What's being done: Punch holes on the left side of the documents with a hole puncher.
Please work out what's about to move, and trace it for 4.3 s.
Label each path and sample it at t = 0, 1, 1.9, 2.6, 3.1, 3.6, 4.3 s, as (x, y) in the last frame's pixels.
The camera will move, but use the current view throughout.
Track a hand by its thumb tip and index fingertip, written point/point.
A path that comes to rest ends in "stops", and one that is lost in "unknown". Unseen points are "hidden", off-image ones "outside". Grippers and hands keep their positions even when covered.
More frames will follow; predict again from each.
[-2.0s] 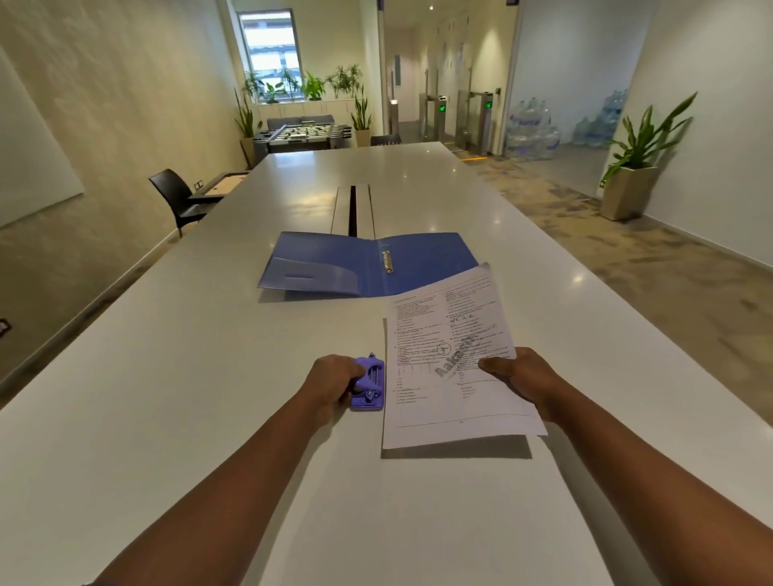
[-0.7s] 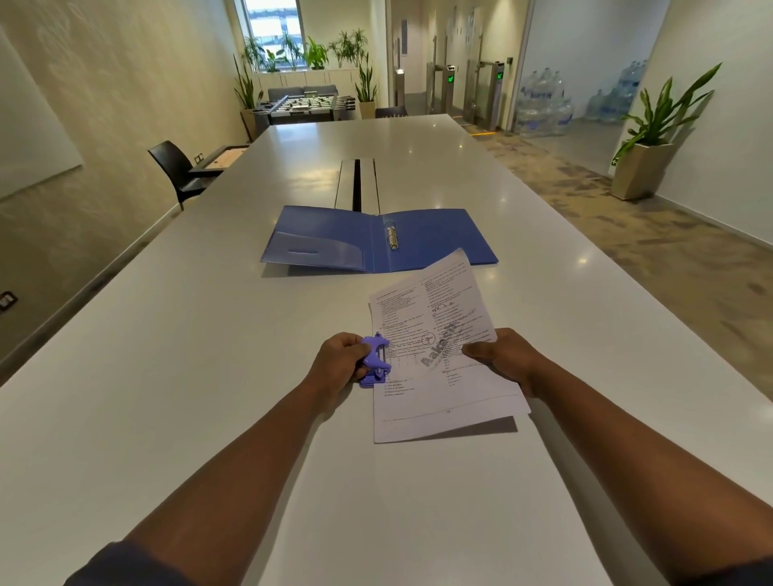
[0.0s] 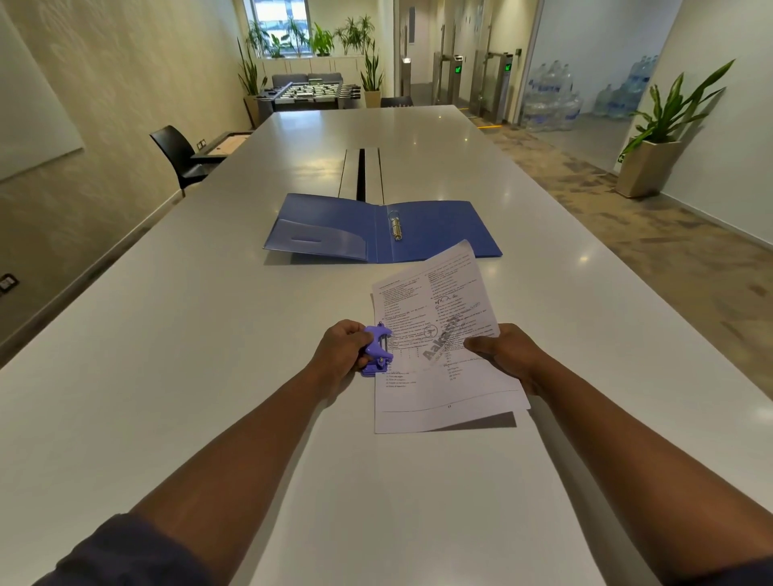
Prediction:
printed paper documents: (441, 342) (442, 343) (442, 344) (442, 342) (443, 341) (461, 337) (559, 347)
left hand: (367, 337)/(367, 340) (373, 342)/(372, 345) (372, 348)/(353, 358) (384, 344)/(376, 348) (384, 345)/(386, 341) (382, 333)/(372, 347) (500, 332)/(501, 331)
right hand: (469, 344)/(463, 335) (469, 342)/(465, 334) (469, 341)/(462, 332) (469, 341)/(464, 334) (469, 341)/(464, 334) (490, 337)/(484, 329) (600, 350)/(591, 332)

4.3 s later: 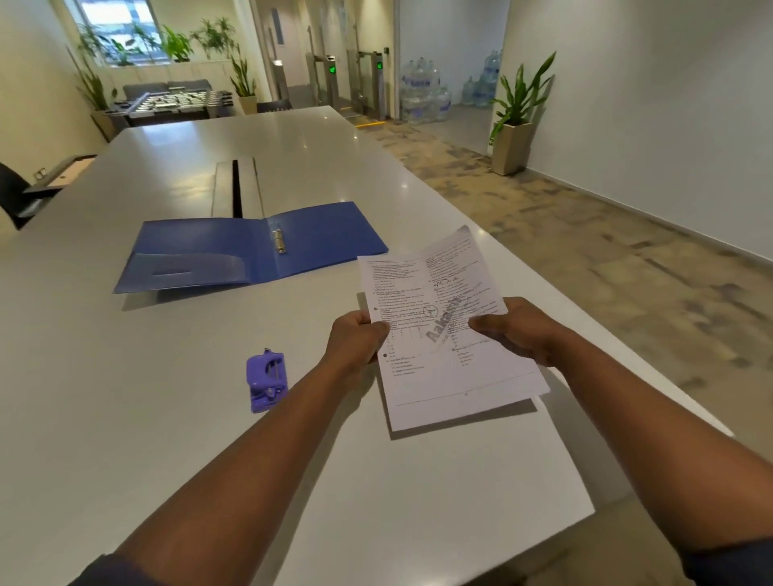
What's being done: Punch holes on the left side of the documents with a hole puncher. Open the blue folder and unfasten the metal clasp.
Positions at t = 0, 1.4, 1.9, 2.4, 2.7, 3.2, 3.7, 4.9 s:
purple hole puncher: (267, 381) (267, 381) (267, 381) (264, 380) (236, 385) (40, 453) outside outside
printed paper documents: (446, 329) (491, 330) (503, 320) stops
left hand: (385, 329)/(386, 329) (457, 322)/(443, 332) (319, 327)/(302, 310) (247, 361)/(247, 381) (215, 372)/(222, 383) outside/(19, 450) outside (230, 302)/(227, 299)
right hand: (475, 326)/(466, 310) (537, 307)/(548, 307) (364, 350)/(363, 334) (267, 409)/(269, 358) (231, 415)/(240, 346) (32, 489)/(47, 423) outside (292, 318)/(294, 297)

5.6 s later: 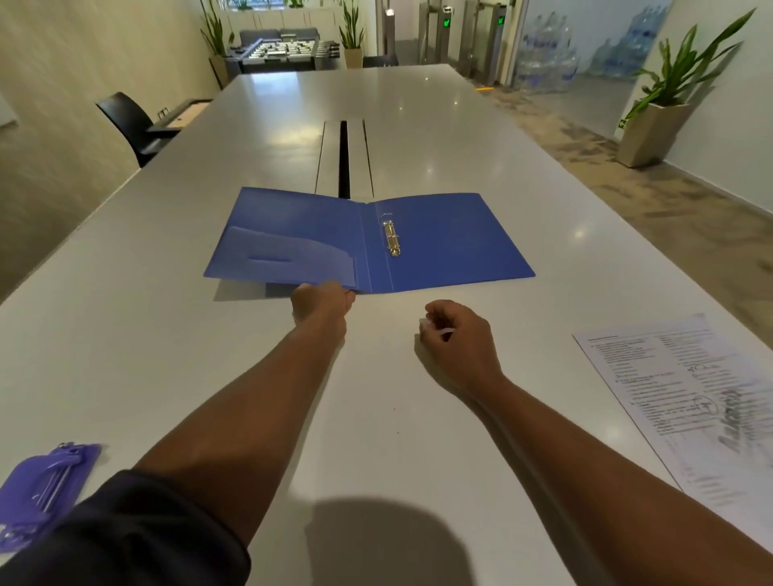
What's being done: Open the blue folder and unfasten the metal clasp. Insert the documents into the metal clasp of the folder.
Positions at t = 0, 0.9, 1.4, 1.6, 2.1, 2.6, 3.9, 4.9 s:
blue ring binder folder: (374, 243) (375, 374) (376, 408) (379, 430) (382, 456) (380, 468) (376, 464) (362, 452)
left hand: (336, 290)/(330, 287) (296, 454)/(300, 456) (299, 531)/(308, 549) (366, 539)/(370, 572) (409, 502)/(387, 449) (411, 485)/(392, 446) (396, 470)/(397, 430) (528, 461)/(533, 422)
right hand: (426, 322)/(427, 309) (413, 400)/(430, 381) (400, 419)/(394, 401) (411, 429)/(399, 419) (419, 478)/(402, 460) (413, 481)/(402, 469) (414, 463)/(418, 475) (531, 463)/(530, 465)

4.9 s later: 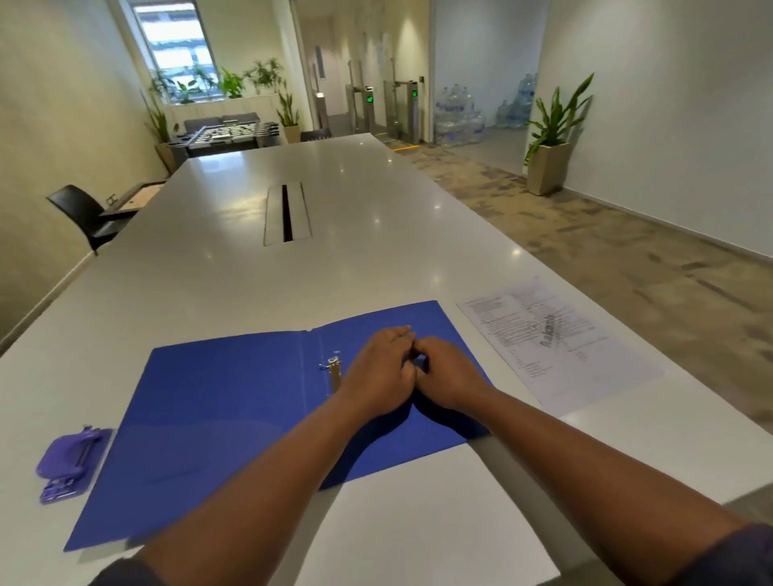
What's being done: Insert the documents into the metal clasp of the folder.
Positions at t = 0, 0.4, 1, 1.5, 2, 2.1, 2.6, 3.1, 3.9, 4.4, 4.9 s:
printed paper documents: (553, 341) (553, 341) (546, 340) (547, 337) (547, 339) (550, 336) (540, 314) (466, 276) (393, 298) (383, 302) (387, 342)
left hand: (405, 361)/(411, 343) (529, 367)/(512, 359) (540, 376)/(514, 380) (540, 376)/(515, 380) (540, 375)/(516, 377) (539, 375)/(516, 377) (524, 362)/(510, 371) (422, 315)/(424, 304) (345, 326)/(346, 312) (332, 324)/(340, 318) (336, 379)/(336, 382)
right hand: (413, 367)/(412, 367) (549, 343)/(550, 327) (573, 346)/(609, 340) (571, 337)/(603, 337) (618, 341)/(613, 330) (620, 332)/(605, 331) (610, 291)/(590, 291) (545, 281)/(534, 280) (443, 326)/(434, 308) (432, 293)/(419, 294) (425, 313)/(420, 321)

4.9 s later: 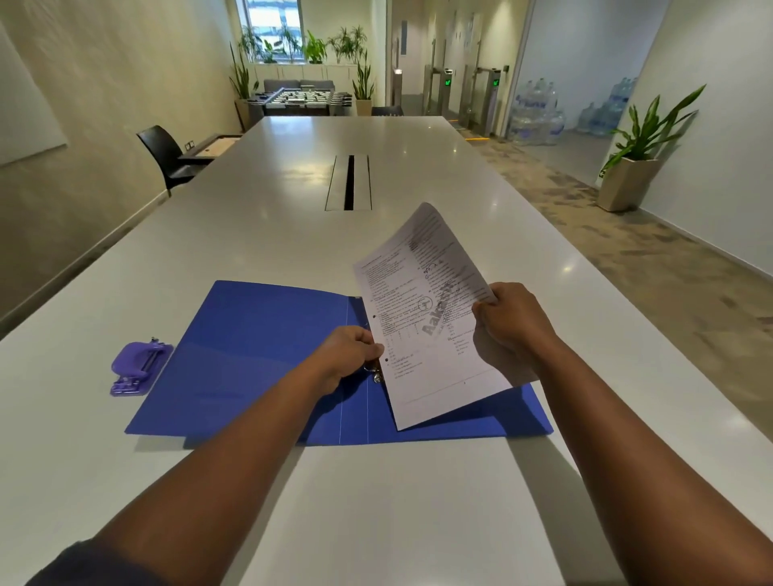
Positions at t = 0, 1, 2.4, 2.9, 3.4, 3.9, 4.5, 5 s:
printed paper documents: (437, 323) (441, 326) (441, 339) (446, 355) stops
left hand: (380, 347)/(379, 350) (372, 324)/(363, 310) (363, 315)/(368, 322) (392, 374)/(384, 341) (392, 375)/(389, 344) (374, 376)/(366, 360) (363, 374)/(367, 373) (370, 377)/(375, 369)
right hand: (482, 302)/(475, 310) (483, 305)/(477, 311) (486, 329)/(481, 337) (479, 349)/(483, 337) (421, 353)/(419, 332) (392, 372)/(392, 373) stops

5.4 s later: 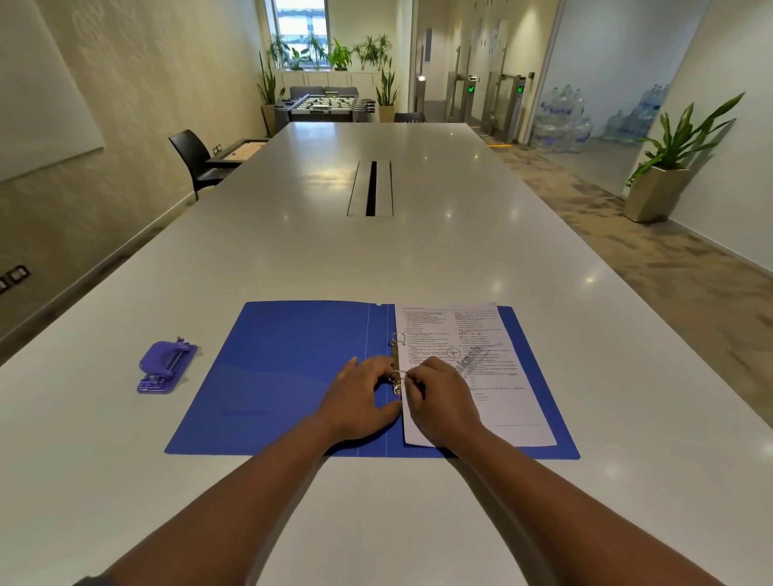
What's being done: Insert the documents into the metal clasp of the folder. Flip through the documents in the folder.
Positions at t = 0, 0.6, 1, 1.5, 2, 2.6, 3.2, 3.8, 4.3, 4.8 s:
printed paper documents: (467, 373) (460, 339) (460, 318) (459, 317) (459, 318) (448, 307) (437, 317) (440, 322) (442, 314) (432, 309)
blue ring binder folder: (378, 377) (381, 360) (387, 345) stops
left hand: (402, 400)/(399, 376) (407, 369)/(406, 344) (416, 345)/(415, 321) (423, 338)/(419, 321) (442, 348)/(419, 320) (389, 280)/(398, 291) (379, 303)/(371, 320) (382, 317)/(374, 333) (378, 308)/(377, 327) (380, 292)/(372, 272)
right hand: (411, 378)/(407, 384) (427, 361)/(424, 369) (475, 344)/(491, 352) (490, 344)/(530, 342) (529, 320)/(535, 318) (425, 318)/(425, 319) (498, 326)/(516, 325) (524, 336)/(536, 329) (534, 313)/(538, 320) (461, 294)/(456, 302)

